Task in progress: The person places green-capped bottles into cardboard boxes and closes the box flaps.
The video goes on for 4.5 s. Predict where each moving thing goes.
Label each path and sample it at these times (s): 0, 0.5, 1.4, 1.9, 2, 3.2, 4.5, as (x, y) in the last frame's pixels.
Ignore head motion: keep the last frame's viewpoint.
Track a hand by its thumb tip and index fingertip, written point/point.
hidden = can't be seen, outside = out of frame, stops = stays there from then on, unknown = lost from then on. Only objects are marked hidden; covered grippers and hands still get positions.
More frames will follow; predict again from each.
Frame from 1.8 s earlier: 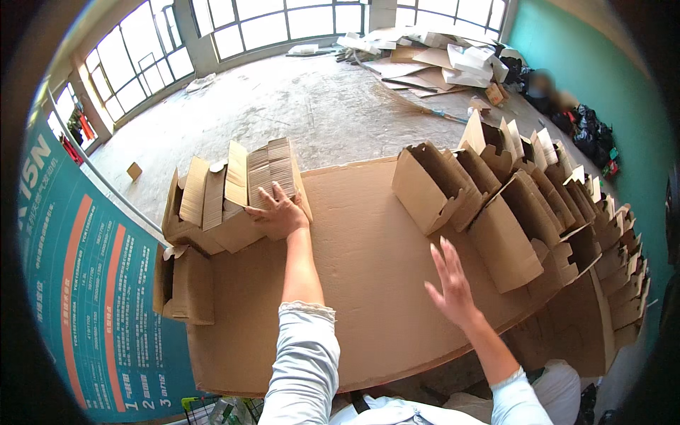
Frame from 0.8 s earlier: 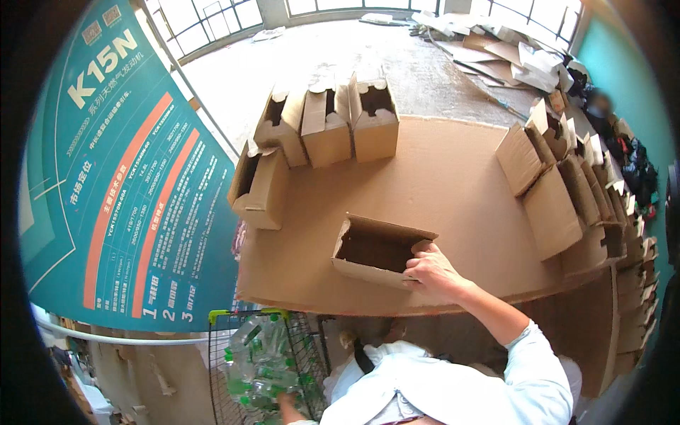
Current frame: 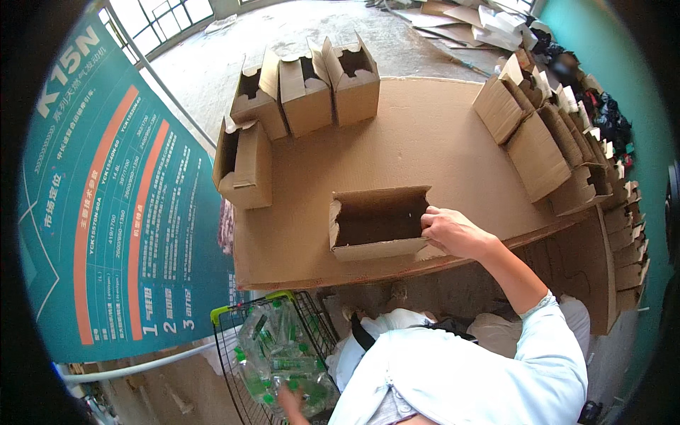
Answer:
small cardboard box: (379, 223) (385, 225) (391, 215) (401, 216) (406, 211) (354, 201) (277, 150)
clear green-capped bottle: (301, 385) (286, 243) (403, 216) (403, 216) (403, 216) hidden hidden
left hand: (304, 388)/(288, 382) (234, 296)/(218, 285) (342, 226)/(344, 223) (378, 229)/(382, 204) (368, 223)/(351, 187) (361, 243)/(359, 210) (305, 178)/(287, 157)
right hand: (430, 244)/(434, 242) (435, 239)/(432, 237) (436, 242)/(432, 239) (435, 240)/(430, 229) (439, 233)/(444, 211) (382, 192)/(355, 174) (342, 208)/(335, 206)

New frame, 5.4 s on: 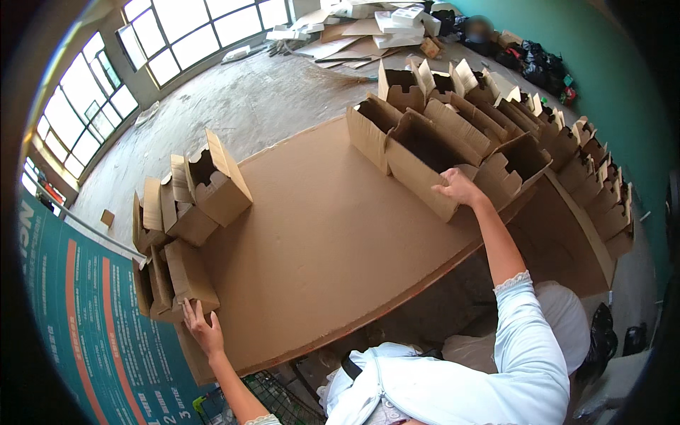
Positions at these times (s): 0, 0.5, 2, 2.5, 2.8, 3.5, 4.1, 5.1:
large cardboard box: (427, 161) (289, 278) (232, 330) (226, 339) (225, 338) (232, 330) (231, 330) (223, 325)
clear green-capped bottle: hidden hidden (186, 422) (260, 335) (267, 340) (254, 341) stops
clear green-capped bottle: hidden hidden hidden hidden hidden (265, 398) (259, 400) (252, 313)
left hand: (210, 315)/(196, 301) (228, 401)/(222, 398) outside (263, 343)/(266, 319) (254, 347)/(260, 339) (273, 405)/(257, 402) (273, 410)/(251, 405) (236, 336)/(232, 320)
right hand: (431, 190)/(440, 176) (336, 303)/(330, 298) (278, 347)/(282, 342) (282, 350)/(284, 349) (273, 346)/(279, 344) (282, 339)/(288, 335) (280, 340)/(285, 335) (272, 341)/(277, 339)

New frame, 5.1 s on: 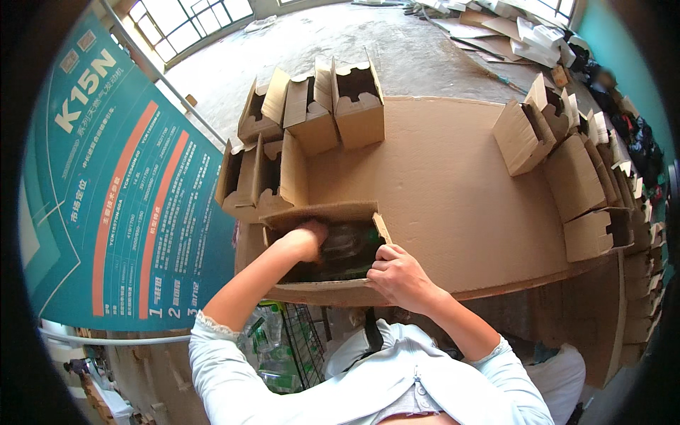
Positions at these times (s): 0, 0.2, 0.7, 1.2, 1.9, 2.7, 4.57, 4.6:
large cardboard box: (324, 246) (329, 250) (332, 247) (333, 249) (350, 235) (321, 161) (326, 170) (326, 170)
small cardboard box: (522, 137) (522, 137) (522, 137) (522, 137) (522, 137) (522, 137) (375, 262) (365, 265)
left hand: (313, 261)/(314, 243) (316, 251)/(322, 240) (306, 269)/(292, 248) (317, 262)/(310, 226) (357, 291)/(333, 249) (358, 203)/(326, 175) (300, 361)/(290, 361) (302, 359)/(290, 360)
right hand: (370, 283)/(376, 283) (369, 286)/(372, 284) (374, 269)/(382, 239) (375, 280)/(369, 239) (386, 254)/(390, 241) (356, 175)/(353, 166) (417, 288)/(407, 283) (412, 294)/(401, 289)

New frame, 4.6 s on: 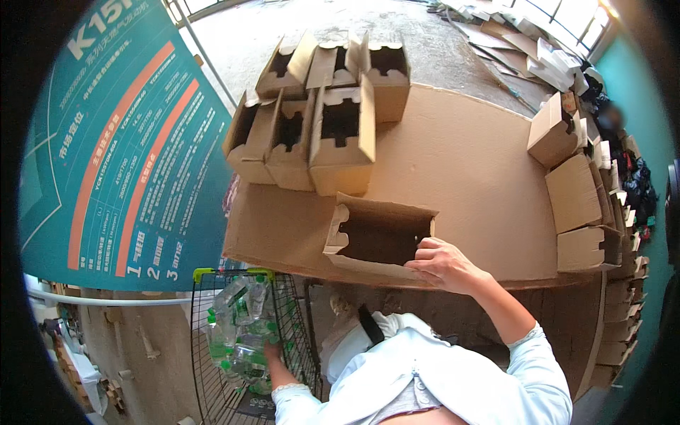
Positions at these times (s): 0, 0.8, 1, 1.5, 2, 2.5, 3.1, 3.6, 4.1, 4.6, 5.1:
small cardboard box: (380, 237) (368, 241) (373, 239) (385, 239) (370, 233) (364, 236) (362, 240) (271, 208) (260, 195) stops
large cardboard box: (588, 249) (588, 249) (588, 249) (588, 249) (588, 249) (588, 249) (588, 249) (588, 249) (588, 249) (594, 249) (565, 261)
clear green-capped bottle: hidden hidden (245, 320) (355, 220) hidden hidden hidden hidden hidden hidden hidden
left hand: (280, 338)/(268, 338) (292, 316)/(278, 311) (260, 314)/(247, 310) (381, 254)/(366, 190) (386, 247)/(387, 228) (327, 236)/(309, 201) (340, 268)/(360, 225) (247, 224)/(260, 189) (235, 216)/(240, 182) (243, 213)/(225, 198) (289, 239)/(279, 227)
right hand: (418, 275)/(408, 268) (420, 281)/(419, 277) (420, 281)/(418, 276) (413, 269)/(413, 269) (405, 267)/(406, 252) (396, 247)/(411, 205) (393, 268)/(385, 217) (299, 233)/(287, 194) (300, 244)/(290, 210) (581, 236)/(602, 225) (550, 250)/(551, 257)

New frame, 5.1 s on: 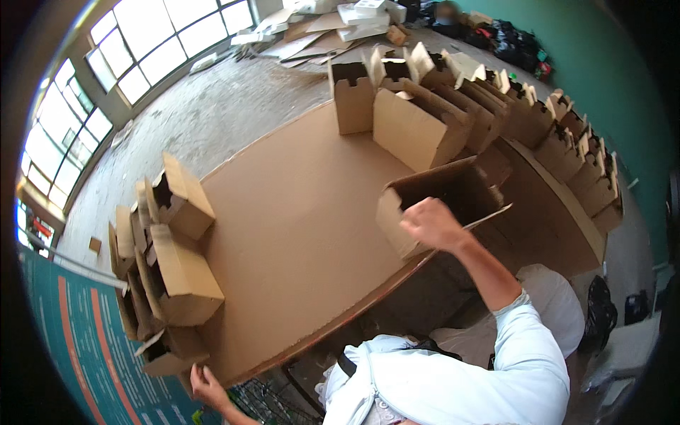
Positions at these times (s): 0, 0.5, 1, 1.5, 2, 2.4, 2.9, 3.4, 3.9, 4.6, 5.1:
large cardboard box: (441, 207) (253, 311) (273, 311) (275, 317) (275, 318) (277, 316) (260, 312) (261, 312) (253, 314) (272, 303) (278, 303)
clear green-capped bottle: hidden hidden hidden hidden (259, 408) (249, 412) outside (254, 302) (277, 322) hidden hidden
clear green-capped bottle: hidden hidden hidden hidden hidden hidden hidden hidden hidden (237, 414) (254, 407)
left hand: (204, 368)/(194, 363) (223, 397)/(213, 391) (269, 418)/(251, 413) (273, 410)/(264, 412) (265, 413)/(259, 424) (247, 422)/(246, 420) outside (256, 346)/(230, 316) (273, 339)/(278, 327) (248, 418)/(233, 422) (253, 408)/(251, 413)
right hand: (402, 223)/(413, 224) (220, 347)/(234, 342) (310, 327)/(298, 311) (304, 345)/(301, 340) (304, 347)/(301, 342) (300, 346)/(299, 340) (295, 333)/(294, 334) (298, 320)/(291, 312) (299, 323)/(299, 322) (315, 300)/(304, 294) (320, 307)/(306, 298)

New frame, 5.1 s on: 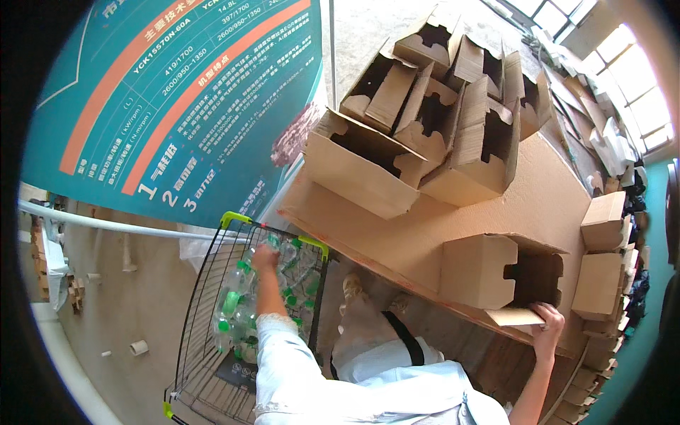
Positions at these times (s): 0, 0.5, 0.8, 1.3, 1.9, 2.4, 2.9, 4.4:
large cardboard box: (503, 276) (506, 273) (503, 272) (513, 283) (510, 271) (502, 272) (511, 254) (539, 126)
clear green-capped bottle: (271, 251) (255, 284) (481, 274) (493, 282) (493, 282) hidden hidden hidden
left hand: (272, 253)/(262, 252) (279, 325)/(263, 276) (522, 342)/(531, 249) (514, 260)/(517, 252) (476, 319)/(478, 281) (476, 314)/(495, 264) (488, 304)/(509, 251) (539, 148)/(540, 124)
right hand: (533, 322)/(535, 307) (522, 316)/(524, 306) (514, 314)/(518, 305) (513, 314)/(527, 294) (521, 306)/(541, 272) (506, 300)/(524, 258) (517, 273)/(542, 233) (594, 308)/(604, 306)

